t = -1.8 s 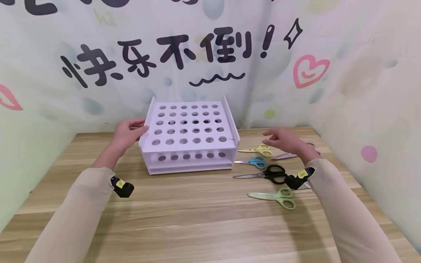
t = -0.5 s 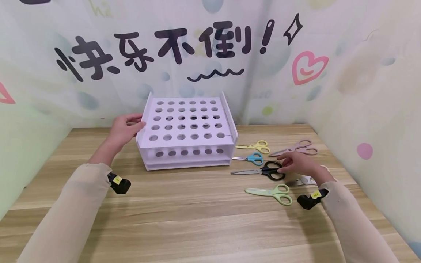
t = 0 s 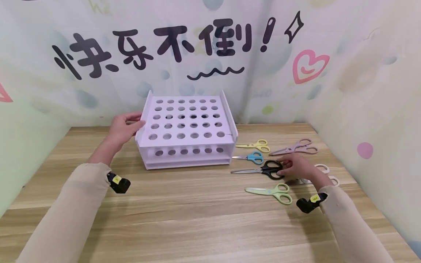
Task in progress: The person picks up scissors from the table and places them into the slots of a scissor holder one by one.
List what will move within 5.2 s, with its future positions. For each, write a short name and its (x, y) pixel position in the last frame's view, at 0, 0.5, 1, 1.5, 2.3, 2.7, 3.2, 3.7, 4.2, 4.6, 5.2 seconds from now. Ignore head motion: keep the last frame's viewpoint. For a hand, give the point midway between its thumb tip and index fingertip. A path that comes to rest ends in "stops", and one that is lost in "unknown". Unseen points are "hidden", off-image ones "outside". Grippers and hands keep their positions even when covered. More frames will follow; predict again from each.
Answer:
black-handled scissors: (262, 170) (262, 171) (263, 170) (264, 166) (262, 159) (259, 156) (255, 154) (249, 147) (243, 135) (239, 127) (239, 111)
right hand: (276, 167) (276, 167) (277, 165) (279, 160) (277, 147) (273, 143) (266, 140) (257, 133) (250, 119) (246, 109) (245, 90)

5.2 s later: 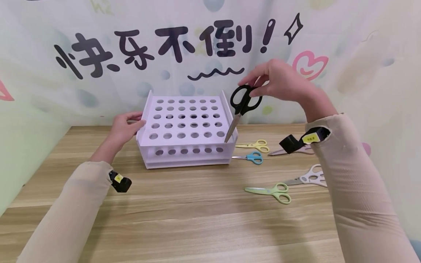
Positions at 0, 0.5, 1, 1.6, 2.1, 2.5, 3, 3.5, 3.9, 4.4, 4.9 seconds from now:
black-handled scissors: (239, 111) (238, 98) (231, 98) (227, 107) (223, 113) (221, 116) (218, 118) stops
right hand: (245, 91) (242, 77) (235, 78) (230, 90) (223, 97) (219, 102) (215, 105) (214, 105) (216, 103) (228, 100) (242, 108)

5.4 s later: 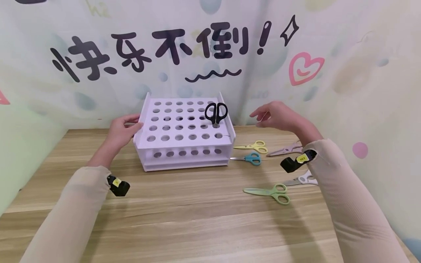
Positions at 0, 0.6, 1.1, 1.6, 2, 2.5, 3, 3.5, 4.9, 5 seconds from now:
right hand: (254, 123) (266, 144) (274, 156) (280, 171) (284, 181) (288, 191) (286, 197) stops

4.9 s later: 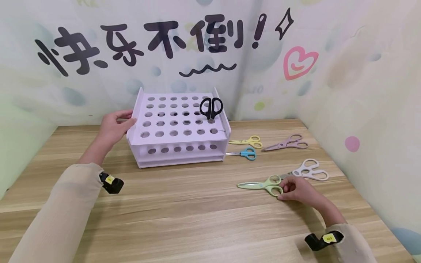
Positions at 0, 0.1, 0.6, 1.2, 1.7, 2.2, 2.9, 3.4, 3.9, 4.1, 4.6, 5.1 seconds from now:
light green scissors: (264, 185) (264, 186) (263, 185) (262, 181) (258, 178) (250, 172) (227, 154) (210, 140) (198, 125) (194, 121) (189, 105) (186, 100)
right hand: (278, 193) (279, 192) (277, 190) (279, 182) (275, 173) (264, 164) (240, 145) (220, 129) (205, 112) (200, 106) (194, 91) (192, 87)

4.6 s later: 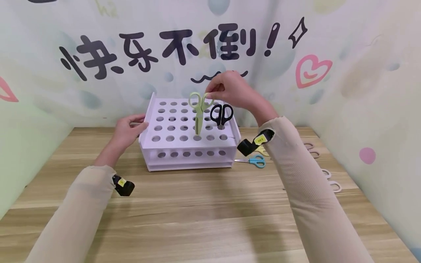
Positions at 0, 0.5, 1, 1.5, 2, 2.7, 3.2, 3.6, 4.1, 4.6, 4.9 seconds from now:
light green scissors: (200, 110) (197, 105) (196, 112) (196, 117) (196, 120) (196, 124) stops
right hand: (205, 97) (203, 93) (200, 102) (198, 108) (198, 112) (199, 117) (199, 120) (200, 119) (204, 120) (218, 120) (231, 122)

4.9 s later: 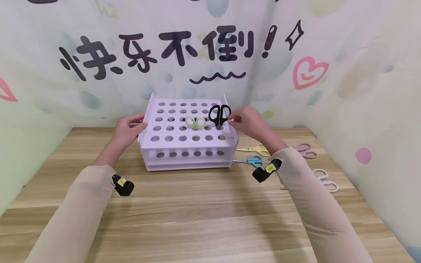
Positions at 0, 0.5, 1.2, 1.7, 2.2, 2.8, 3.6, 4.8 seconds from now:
right hand: (228, 122) (246, 131) (260, 147) (261, 158) (260, 163) (259, 163) (259, 164) (260, 159)

